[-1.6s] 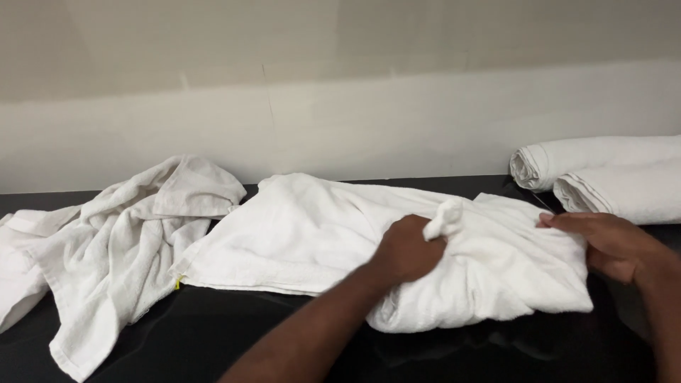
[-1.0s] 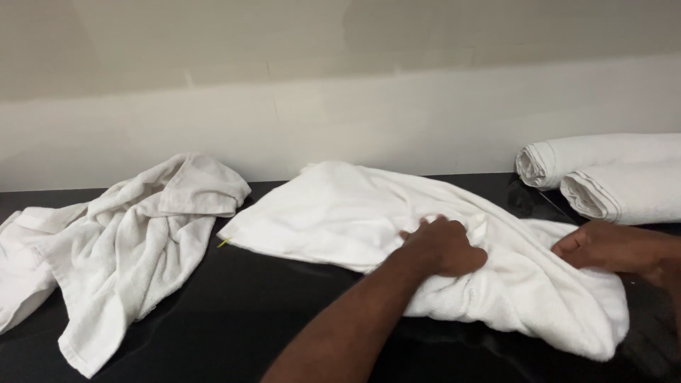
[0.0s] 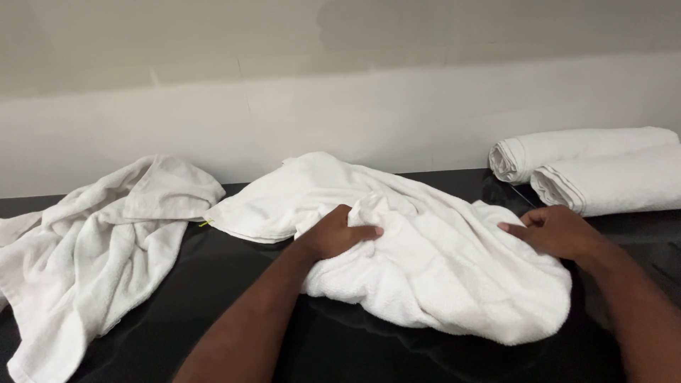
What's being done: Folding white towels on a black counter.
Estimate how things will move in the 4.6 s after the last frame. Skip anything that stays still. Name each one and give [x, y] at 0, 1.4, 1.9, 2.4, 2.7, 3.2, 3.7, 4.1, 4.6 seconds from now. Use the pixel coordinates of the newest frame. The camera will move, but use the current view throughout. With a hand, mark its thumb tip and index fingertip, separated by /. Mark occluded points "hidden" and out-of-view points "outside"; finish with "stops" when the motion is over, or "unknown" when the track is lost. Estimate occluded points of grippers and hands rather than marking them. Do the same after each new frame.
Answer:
white towel with yellow tag: [410, 245] [450, 219] [426, 219] [391, 225] [395, 227] [410, 222] [402, 226] [405, 227] [452, 272]
left hand: [379, 235]/[369, 228] [337, 179]/[339, 185] [270, 172]/[275, 176] [224, 183]/[204, 178] [368, 199]/[360, 193] [403, 228]/[367, 216] [344, 214]/[315, 204] [328, 234]/[302, 208] [380, 229]/[392, 217]

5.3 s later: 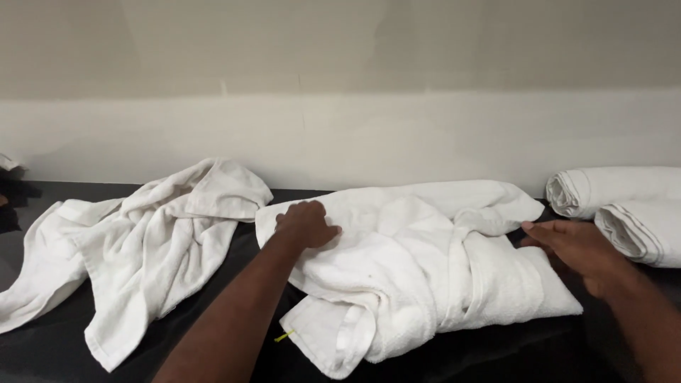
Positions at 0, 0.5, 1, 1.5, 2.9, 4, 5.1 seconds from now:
white towel with yellow tag: [415, 266] [409, 254] [437, 230] [450, 266] [389, 251] [407, 246] [413, 260]
left hand: [341, 233]/[321, 223] [440, 295]/[382, 294] [381, 218]/[395, 193] [327, 227]/[331, 202] [311, 230]/[323, 210] [387, 263]/[381, 247] [391, 306]/[409, 299]
right hand: [524, 225]/[525, 239] [455, 260]/[488, 261] [565, 192]/[551, 192] [565, 229]/[569, 233] [475, 243]/[487, 246] [375, 294]/[413, 224] [569, 260]/[560, 253]

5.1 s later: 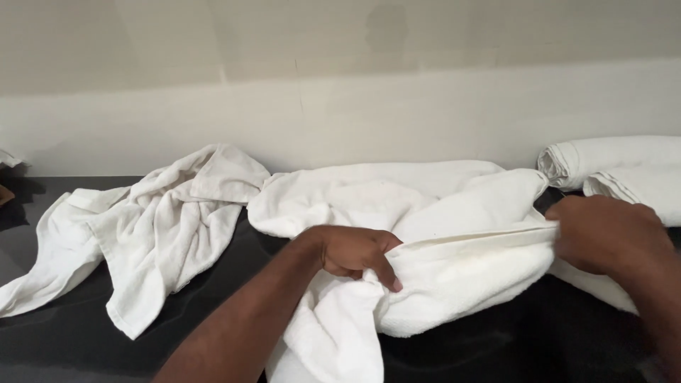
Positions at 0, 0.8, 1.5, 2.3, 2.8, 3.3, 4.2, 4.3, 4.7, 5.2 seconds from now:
white towel with yellow tag: [415, 245] [446, 266] [422, 259] [425, 263] [420, 259] [425, 254] [419, 257] [421, 258] [421, 260] [412, 256]
left hand: [395, 287]/[413, 281] [379, 260]/[348, 218] [376, 274]/[341, 218] [302, 202]/[274, 205] [283, 203]/[258, 197] [291, 207]/[269, 198] [409, 183]/[398, 199] [410, 186]/[399, 200] [407, 177]/[413, 196] [348, 191]/[362, 166]
right hand: [565, 239]/[557, 233] [542, 216]/[582, 229] [475, 228]/[492, 201] [534, 223]/[568, 231] unknown

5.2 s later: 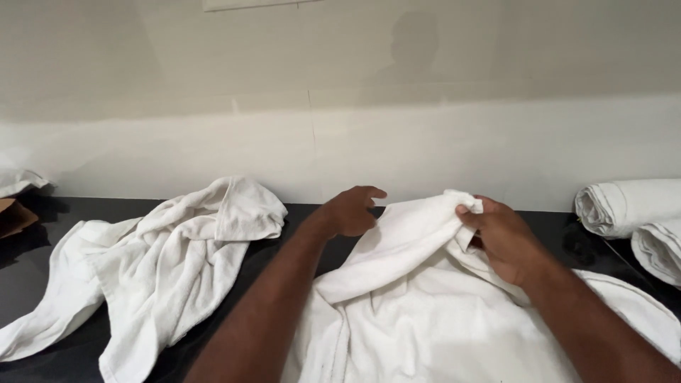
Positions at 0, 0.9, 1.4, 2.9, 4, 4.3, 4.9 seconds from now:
white towel with yellow tag: [436, 303] [469, 266] [464, 257] [451, 116] [424, 271] [430, 272] [437, 273]
left hand: [366, 225]/[382, 197] [430, 197]/[435, 191] [368, 122]/[353, 122] outside [370, 235]/[348, 230] [400, 259]/[377, 250] [445, 289]/[407, 242]
right hand: [460, 206]/[451, 206] [495, 100]/[459, 103] [579, 122]/[606, 113] outside [458, 246]/[473, 227] [460, 262]/[477, 232] [531, 244]/[532, 243]

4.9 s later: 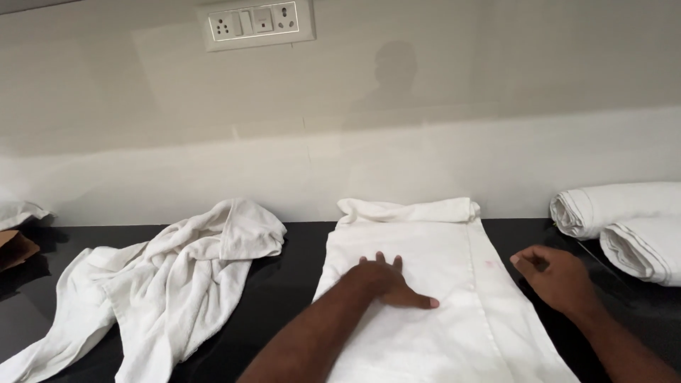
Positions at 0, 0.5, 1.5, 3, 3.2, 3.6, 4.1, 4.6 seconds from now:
white towel with yellow tag: [426, 293] [415, 302] [417, 309] [433, 290] [432, 281] [437, 275] [444, 288] [423, 314]
left hand: [434, 309]/[396, 263] [398, 280]/[394, 261] [366, 313]/[371, 262] [410, 280]/[406, 252] [404, 254]/[394, 240] [395, 244]/[392, 236] [373, 280]/[390, 248] [358, 281]/[332, 268]
right hand: [513, 259]/[515, 258] [471, 302]/[486, 312] [486, 301]/[475, 295] [467, 281]/[464, 259] [451, 260]/[456, 242] [398, 315]/[418, 234] [525, 283]/[497, 259] [494, 282]/[528, 318]

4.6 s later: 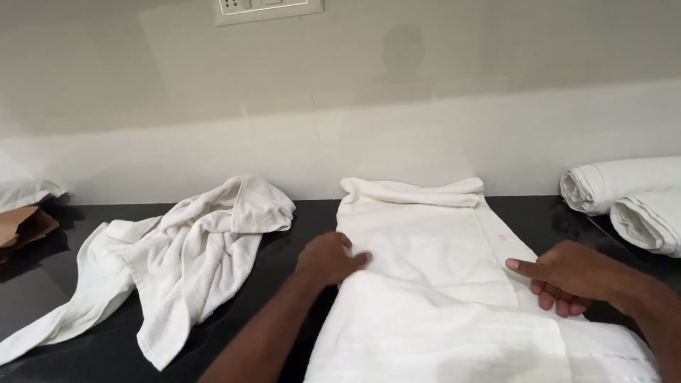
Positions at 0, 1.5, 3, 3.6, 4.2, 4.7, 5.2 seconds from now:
white towel with yellow tag: [436, 293] [453, 293] [446, 260] [448, 263] [450, 282] [451, 280] [442, 286]
left hand: [372, 260]/[346, 248] [389, 276]/[368, 253] [444, 264]/[423, 233] [440, 265]/[427, 241] [441, 264]/[409, 233] [463, 311]/[433, 270] [449, 285]/[414, 244]
right hand: [509, 262]/[543, 298] [563, 315]/[566, 311] [491, 173]/[495, 192] [499, 217]/[509, 192] [485, 265]/[500, 237] [502, 284]/[514, 274] [512, 266]/[515, 260]

